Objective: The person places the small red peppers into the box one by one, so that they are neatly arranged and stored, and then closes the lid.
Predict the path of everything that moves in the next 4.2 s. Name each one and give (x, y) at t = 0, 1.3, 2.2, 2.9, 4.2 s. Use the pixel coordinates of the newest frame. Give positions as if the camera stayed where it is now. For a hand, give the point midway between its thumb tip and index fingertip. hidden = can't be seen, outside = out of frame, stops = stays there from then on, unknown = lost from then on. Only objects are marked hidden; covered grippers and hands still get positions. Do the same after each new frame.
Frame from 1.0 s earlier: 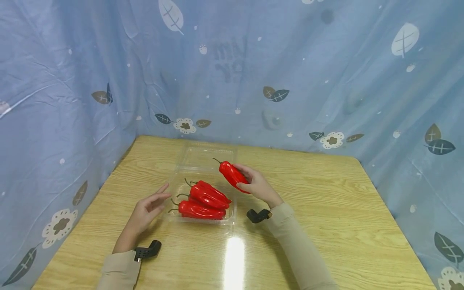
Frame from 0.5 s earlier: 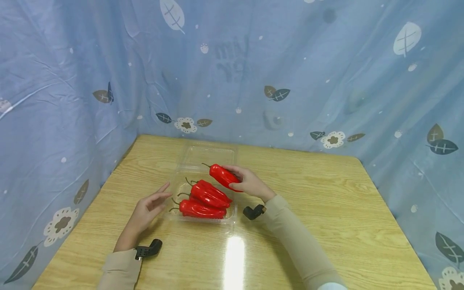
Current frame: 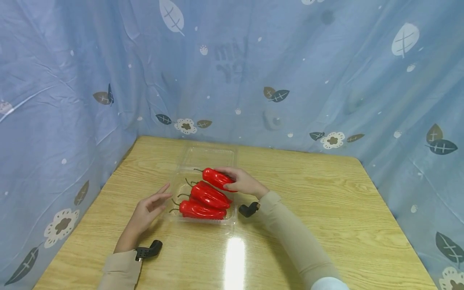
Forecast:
right hand: (219, 179) (212, 180) (212, 177) (226, 169) (239, 160)

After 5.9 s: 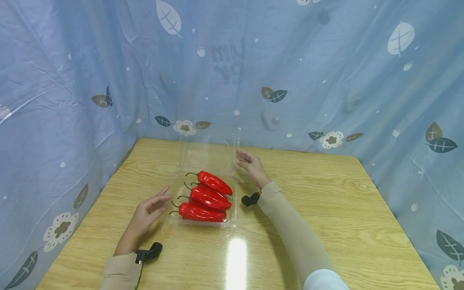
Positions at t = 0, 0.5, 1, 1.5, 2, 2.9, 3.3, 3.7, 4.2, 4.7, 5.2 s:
clear plastic box's hinged lid: (208, 150) (208, 147) (208, 144) (206, 146) (205, 152) (201, 173) (201, 186) (201, 193) stops
left hand: (167, 204) (167, 204) (167, 204) (168, 204) (168, 204) (168, 203) (158, 191) (164, 194) (173, 202) (168, 203) (163, 221)
right hand: (238, 156) (239, 155) (239, 156) (239, 162) (239, 168) (241, 181) (238, 187) (233, 198) (231, 201) (235, 202) (237, 225)

